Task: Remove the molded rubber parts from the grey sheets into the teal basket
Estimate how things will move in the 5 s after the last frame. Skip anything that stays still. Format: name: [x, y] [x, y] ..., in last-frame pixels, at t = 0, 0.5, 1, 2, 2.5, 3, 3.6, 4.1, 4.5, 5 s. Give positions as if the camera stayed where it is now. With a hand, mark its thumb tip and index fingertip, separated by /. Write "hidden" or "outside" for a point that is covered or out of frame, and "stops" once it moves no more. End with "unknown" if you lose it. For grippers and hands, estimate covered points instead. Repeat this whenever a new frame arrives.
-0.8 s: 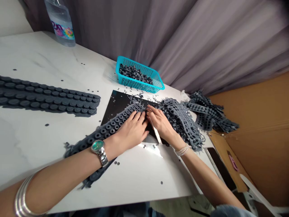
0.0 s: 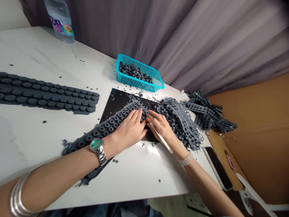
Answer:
white pen-shaped tool: [163, 140] [165, 127] [161, 134] [166, 135] [159, 144] [167, 132] [159, 138] [168, 124] [160, 136] [157, 142]
left hand: [146, 128]/[144, 118] [147, 128]/[147, 116] [146, 126]/[143, 117] [143, 127]/[143, 120] [139, 128]/[139, 124] [142, 129]/[139, 123] [141, 130]/[141, 123] stops
right hand: [149, 124]/[145, 121] [160, 114]/[156, 111] [147, 120]/[143, 117] [154, 121]/[150, 118] [147, 127]/[143, 124] [158, 118]/[155, 115] [145, 123]/[140, 120] [161, 113]/[159, 107] [147, 122]/[143, 119] [144, 125]/[139, 122]

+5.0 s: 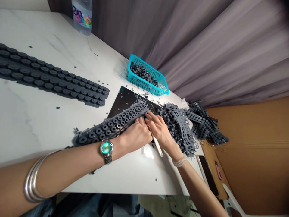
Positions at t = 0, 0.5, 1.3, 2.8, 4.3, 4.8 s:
grey rubber sheet with molded rings: [113, 126] [112, 128] [111, 129] [113, 130] [112, 134] [112, 135]
white pen-shaped tool: [157, 143] [167, 135] [159, 153] [163, 126] [161, 157] [158, 157]
left hand: [145, 130]/[145, 125] [147, 133]/[147, 126] [142, 145]/[147, 137] [148, 150]/[152, 134] [149, 155]/[149, 140] [149, 155]/[149, 140]
right hand: [147, 126]/[142, 122] [158, 121]/[156, 118] [148, 133]/[143, 130] [158, 115]/[154, 113] [148, 135]/[142, 132] [145, 134]/[141, 131]

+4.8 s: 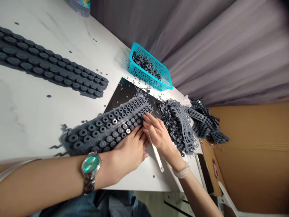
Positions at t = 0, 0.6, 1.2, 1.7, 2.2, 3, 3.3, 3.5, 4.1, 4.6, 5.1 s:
grey rubber sheet with molded rings: [109, 128] [110, 126] [112, 124] [121, 116] [141, 117] [139, 117] [138, 118] [138, 118] [141, 116] [139, 115] [138, 116]
white pen-shaped tool: [156, 154] [172, 136] [107, 185] [121, 182] [185, 138] [153, 127] [150, 128] [149, 128] [156, 118] [152, 125] [147, 128]
left hand: [147, 151]/[148, 135] [148, 142]/[153, 135] [140, 99]/[140, 92] [141, 87]/[139, 84] [126, 94]/[127, 88] [133, 113]/[136, 105] [129, 116]/[135, 108] stops
right hand: [145, 130]/[140, 127] [164, 120]/[163, 116] [90, 171]/[93, 157] [113, 152]/[112, 146] [175, 122]/[172, 118] [141, 110]/[136, 105] [139, 110]/[134, 105] [139, 109]/[134, 104] [150, 103]/[146, 99] [140, 108]/[136, 104] [137, 108]/[134, 105]

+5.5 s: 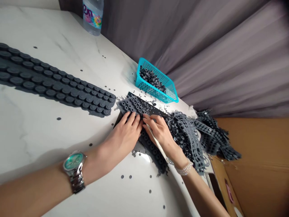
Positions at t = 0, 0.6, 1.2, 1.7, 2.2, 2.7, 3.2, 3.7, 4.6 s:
white pen-shaped tool: [158, 143] [160, 134] [160, 148] [162, 141] [159, 150] [155, 152] [163, 145] [158, 146] [166, 149]
right hand: [146, 125]/[142, 119] [155, 118]/[151, 113] [148, 130]/[145, 124] [158, 124]/[154, 118] [147, 130]/[143, 124] [147, 128]/[143, 124] [152, 126]/[148, 120] [148, 127]/[145, 122] [153, 129]/[149, 123]

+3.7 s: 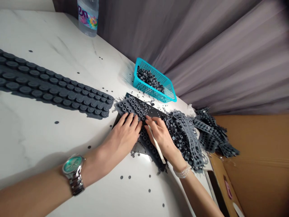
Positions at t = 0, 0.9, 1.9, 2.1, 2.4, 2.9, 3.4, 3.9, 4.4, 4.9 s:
white pen-shaped tool: [157, 146] [164, 148] [162, 152] [160, 151] [165, 142] [168, 152] [162, 154] [172, 154] [166, 157] [175, 148]
right hand: [146, 127]/[143, 122] [151, 129]/[147, 123] [149, 133]/[144, 127] [148, 133]/[144, 127] [160, 125]/[156, 120] [155, 133]/[151, 127] [152, 133]/[148, 128] [158, 134]/[155, 128] [151, 137]/[147, 131] [163, 131]/[161, 126]

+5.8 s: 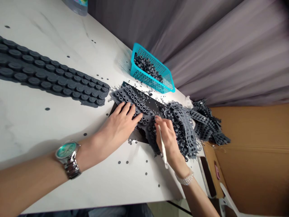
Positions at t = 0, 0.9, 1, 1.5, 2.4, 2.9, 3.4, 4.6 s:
white pen-shaped tool: [163, 148] [163, 148] [163, 149] [177, 137] [163, 150] [173, 142] [167, 142] [175, 145]
left hand: [133, 120]/[140, 114] [133, 121]/[140, 114] [133, 121]/[140, 114] [132, 121]/[140, 114] [148, 136]/[146, 123] stops
right hand: [159, 125]/[154, 119] [152, 130]/[148, 123] [151, 129]/[147, 123] [166, 121]/[164, 119] [152, 129]/[148, 124] [163, 123]/[161, 120] [154, 125]/[151, 120] [161, 129]/[157, 125]

